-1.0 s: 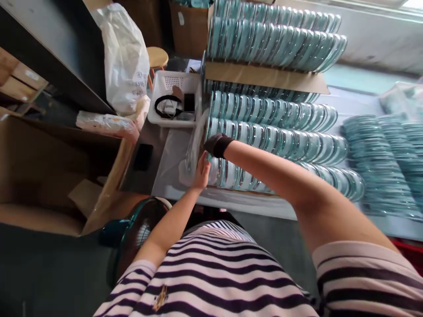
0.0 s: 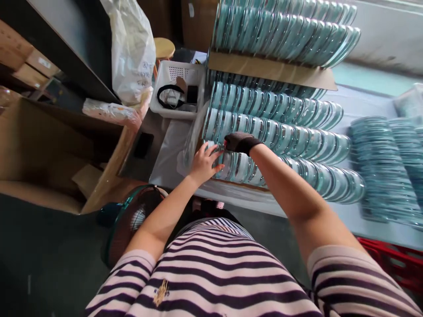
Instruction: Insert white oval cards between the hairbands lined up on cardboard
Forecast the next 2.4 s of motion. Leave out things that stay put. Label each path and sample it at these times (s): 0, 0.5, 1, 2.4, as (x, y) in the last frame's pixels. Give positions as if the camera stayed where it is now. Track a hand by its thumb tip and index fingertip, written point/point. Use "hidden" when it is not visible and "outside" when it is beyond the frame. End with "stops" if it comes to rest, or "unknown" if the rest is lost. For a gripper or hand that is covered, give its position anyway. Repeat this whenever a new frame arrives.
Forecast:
small red cutter: (225, 144) (220, 179) (244, 148) (251, 153)
left hand: (223, 164)/(222, 151) (221, 162)/(221, 149) (233, 171)/(237, 155) (246, 174)/(253, 159)
right hand: (227, 146)/(227, 145) (222, 178)/(222, 176) (244, 148)/(245, 149) (256, 151)/(254, 153)

